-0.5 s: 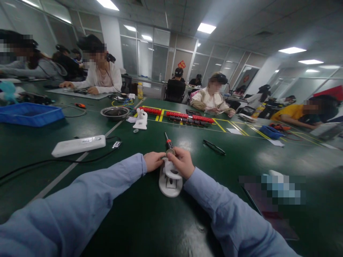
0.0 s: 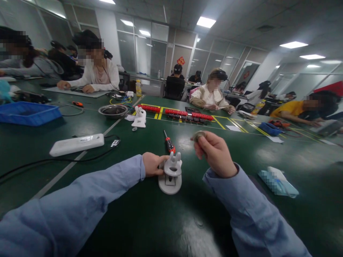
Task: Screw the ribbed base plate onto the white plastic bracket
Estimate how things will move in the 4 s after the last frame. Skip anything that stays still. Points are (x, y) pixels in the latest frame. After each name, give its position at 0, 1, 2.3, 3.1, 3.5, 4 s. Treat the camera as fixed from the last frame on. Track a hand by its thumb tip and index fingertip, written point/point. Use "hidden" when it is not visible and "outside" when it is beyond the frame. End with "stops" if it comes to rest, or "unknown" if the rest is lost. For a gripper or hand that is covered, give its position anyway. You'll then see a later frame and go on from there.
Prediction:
red and black screwdriver: (169, 143) (169, 143) (169, 143) (197, 116) (206, 113) (208, 119)
small white hinge piece: (175, 158) (169, 147) hidden hidden hidden hidden
round metal washer: (199, 136) (168, 160) hidden hidden hidden hidden
left hand: (165, 170)/(169, 158) (164, 166)/(159, 167) (165, 156)/(156, 164) (154, 144)/(155, 139) (156, 135)/(157, 130) (156, 136)/(156, 132)
right hand: (197, 138)/(193, 145) (171, 165)/(170, 154) (171, 161)/(167, 155) (197, 118)/(188, 112) (223, 105)/(202, 113) (210, 119)/(200, 123)

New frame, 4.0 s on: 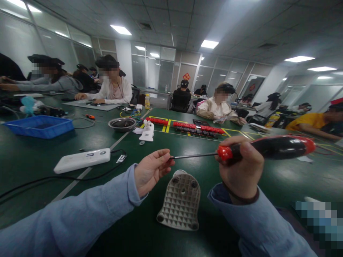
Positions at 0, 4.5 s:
white plastic bracket with ribbed base: (180, 201) (170, 189)
red and black screwdriver: (252, 150) (218, 174)
left hand: (168, 156)/(168, 151) (168, 169)/(187, 182)
right hand: (241, 143)/(227, 147) (193, 172)/(191, 173)

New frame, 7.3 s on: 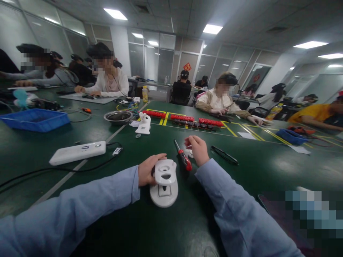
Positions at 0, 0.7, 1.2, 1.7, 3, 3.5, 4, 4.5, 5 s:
white plastic bracket with ribbed base: (165, 183) (177, 148) (168, 148) (175, 157) (164, 190) (164, 190) (164, 193) (163, 183) (163, 183)
small white hinge piece: (189, 152) (195, 153) (200, 154) hidden (168, 164) (167, 168) (165, 173) (167, 166) (167, 166)
round metal washer: hidden hidden hidden hidden hidden hidden hidden (141, 151) (161, 171)
left hand: (161, 181)/(166, 155) (149, 148)/(165, 149) (159, 153)/(165, 149) unknown
right hand: (188, 137)/(185, 141) (184, 131)/(182, 134) (177, 140)/(179, 136) (186, 139)/(185, 139) (161, 171)/(163, 161) (163, 170)/(165, 165) (160, 154)/(159, 173) (169, 150)/(163, 154) (164, 171)/(159, 166)

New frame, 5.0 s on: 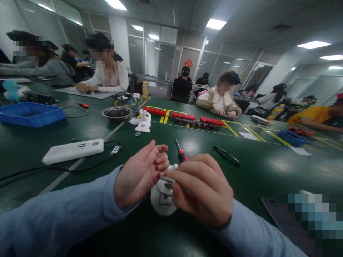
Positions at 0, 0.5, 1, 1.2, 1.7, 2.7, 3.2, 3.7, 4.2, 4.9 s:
white plastic bracket with ribbed base: (163, 197) (163, 197) (162, 169) (162, 169) (162, 175) (166, 173) stops
red and black screwdriver: (182, 153) (182, 153) (182, 153) (182, 153) (182, 153) (182, 153) (192, 146) (226, 123) (218, 131) (246, 145)
small white hinge piece: (173, 168) (173, 168) (162, 147) (161, 146) (163, 147) hidden hidden hidden hidden hidden
round metal washer: (168, 179) (188, 145) (190, 154) (171, 167) hidden hidden hidden hidden hidden hidden
small screw: hidden hidden hidden hidden hidden hidden hidden hidden (163, 135) (163, 160)
left hand: (156, 143)/(168, 147) (152, 150)/(161, 148) (160, 165)/(161, 173) (161, 165)/(159, 177) (163, 171)/(158, 176) (161, 156)/(155, 163) (149, 156)/(148, 149) (149, 139)/(154, 132) (152, 146)/(157, 136) (162, 155)/(166, 146)
right hand: (172, 179)/(165, 173) (190, 143)/(184, 142) (185, 158)/(186, 149) (171, 170)/(173, 164) (165, 166)/(167, 165) (180, 152)/(180, 144) (192, 143)/(187, 136) (229, 120)/(224, 123) (222, 127)/(214, 130) (232, 141)/(225, 144)

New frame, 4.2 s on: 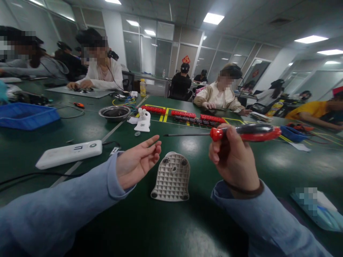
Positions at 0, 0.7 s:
red and black screwdriver: (236, 133) (271, 149)
small screw: (166, 136) (167, 164)
left hand: (154, 148)/(158, 137) (165, 158)/(169, 147)
right hand: (231, 126)/(221, 130) (245, 143)/(237, 146)

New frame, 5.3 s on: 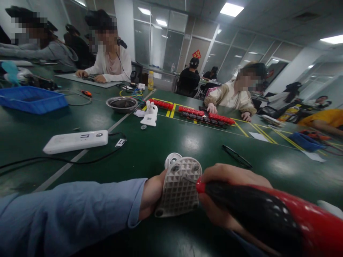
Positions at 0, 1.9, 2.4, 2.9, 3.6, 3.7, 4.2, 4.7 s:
white plastic bracket with ribbed base: (179, 187) hidden (178, 194) (180, 186) (190, 149) (184, 146) (190, 143) (173, 179)
red and black screwdriver: (257, 212) (200, 161) stops
small white hinge piece: hidden (178, 167) (189, 156) (198, 148) (208, 155) (210, 157) stops
right hand: (200, 193)/(203, 190) (186, 151)/(176, 155) (200, 134)/(200, 146) (202, 134)/(196, 139) (205, 134)/(203, 131) (199, 138)/(202, 131) (207, 134)/(207, 129) (180, 157)/(175, 155)

